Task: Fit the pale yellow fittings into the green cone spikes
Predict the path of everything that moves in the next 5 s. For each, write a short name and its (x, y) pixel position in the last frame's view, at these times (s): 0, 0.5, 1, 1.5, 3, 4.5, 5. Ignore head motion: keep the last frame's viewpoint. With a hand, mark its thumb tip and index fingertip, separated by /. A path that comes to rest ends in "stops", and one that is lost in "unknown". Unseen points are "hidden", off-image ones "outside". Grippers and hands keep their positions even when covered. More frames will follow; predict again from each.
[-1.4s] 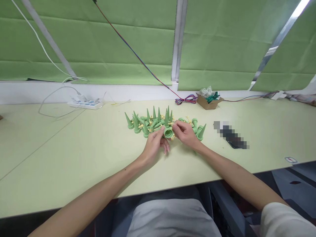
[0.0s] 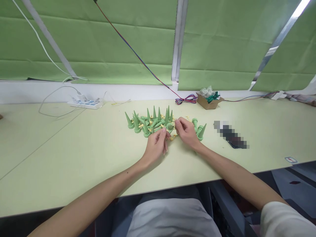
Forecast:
green cone spike: (170, 127) (170, 134) (170, 132) (170, 127) (167, 129) (167, 130) (170, 134)
left hand: (167, 128)/(170, 139) (169, 128)/(169, 139) (174, 135)/(167, 137) (172, 134)/(167, 130) (172, 134)/(168, 135) (165, 126)/(169, 141) (169, 129)/(167, 138)

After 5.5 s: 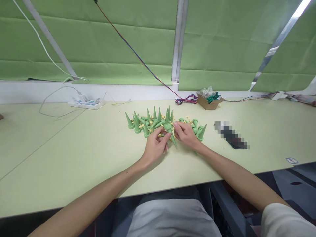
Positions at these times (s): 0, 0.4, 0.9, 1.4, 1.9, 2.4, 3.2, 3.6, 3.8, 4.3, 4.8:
green cone spike: (170, 132) (169, 128) (170, 125) (168, 130) (166, 132) (167, 133) (170, 130) (171, 131) (171, 132) (170, 133) (170, 127)
left hand: (173, 133)/(167, 137) (173, 134)/(169, 132) (169, 129)/(168, 147) (163, 126)/(171, 144) (163, 125)/(171, 140) (165, 127)/(173, 138) (176, 137)/(174, 142) (178, 140)/(177, 138) (177, 140)/(176, 135) (175, 138)/(173, 133) (169, 130)/(170, 141)

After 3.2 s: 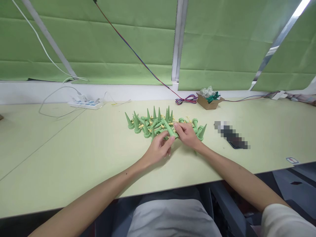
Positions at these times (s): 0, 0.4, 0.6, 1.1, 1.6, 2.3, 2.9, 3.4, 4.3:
left hand: (176, 137)/(174, 142) (178, 140)/(177, 138) (177, 140)/(176, 135) (174, 139)/(173, 134) (168, 130)/(169, 141) (172, 132)/(168, 138) (173, 135)/(168, 132) (164, 126)/(169, 139) (171, 131)/(169, 136)

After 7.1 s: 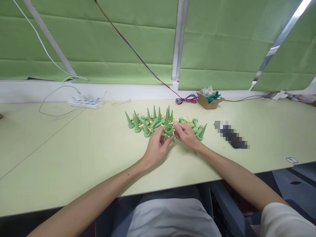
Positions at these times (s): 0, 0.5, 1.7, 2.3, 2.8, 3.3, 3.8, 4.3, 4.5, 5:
left hand: (174, 136)/(167, 137) (166, 127)/(170, 139) (173, 134)/(172, 133) (170, 132)/(167, 130) (167, 127)/(171, 141) (169, 128)/(170, 139) (174, 134)/(167, 138) (173, 135)/(168, 133) (172, 133)/(167, 131) (162, 124)/(169, 138)

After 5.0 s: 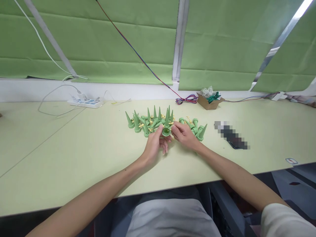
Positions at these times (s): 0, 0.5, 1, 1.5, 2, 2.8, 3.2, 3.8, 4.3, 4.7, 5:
green cone spike: (166, 132) (167, 133) (168, 129) (169, 130) (169, 126) (170, 133) (172, 135) (169, 131) (171, 126) (167, 132) (169, 133)
left hand: (163, 124)/(170, 138) (166, 127)/(169, 136) (174, 133)/(172, 136) (176, 136)/(172, 130) (172, 135)/(167, 125) (169, 129)/(169, 140) (174, 133)/(171, 137) (175, 137)/(170, 133) (169, 129)/(170, 136) (165, 125)/(171, 137) (167, 127)/(170, 138)
right hand: (171, 127)/(176, 135) (171, 128)/(173, 135) (173, 124)/(177, 135) (172, 123)/(180, 136) (174, 121)/(178, 132) (174, 125)/(175, 133) (174, 124)/(179, 134) (173, 123)/(180, 137) (177, 121)/(180, 132) (172, 126)/(177, 134) (173, 126)/(177, 134)

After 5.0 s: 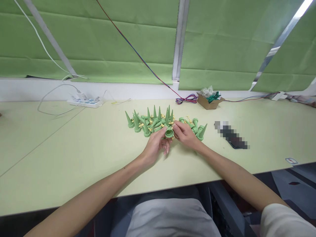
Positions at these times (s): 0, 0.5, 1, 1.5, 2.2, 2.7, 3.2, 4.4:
green cone spike: (169, 133) (168, 128) (168, 130) (170, 126) (170, 132) (170, 134) (171, 132) (166, 131)
left hand: (167, 127)/(170, 138) (174, 133)/(172, 136) (174, 136)/(171, 137) (171, 133)/(168, 129) (170, 129)/(173, 138) (172, 129)/(166, 137) (175, 133)/(170, 135) (164, 124)/(170, 136)

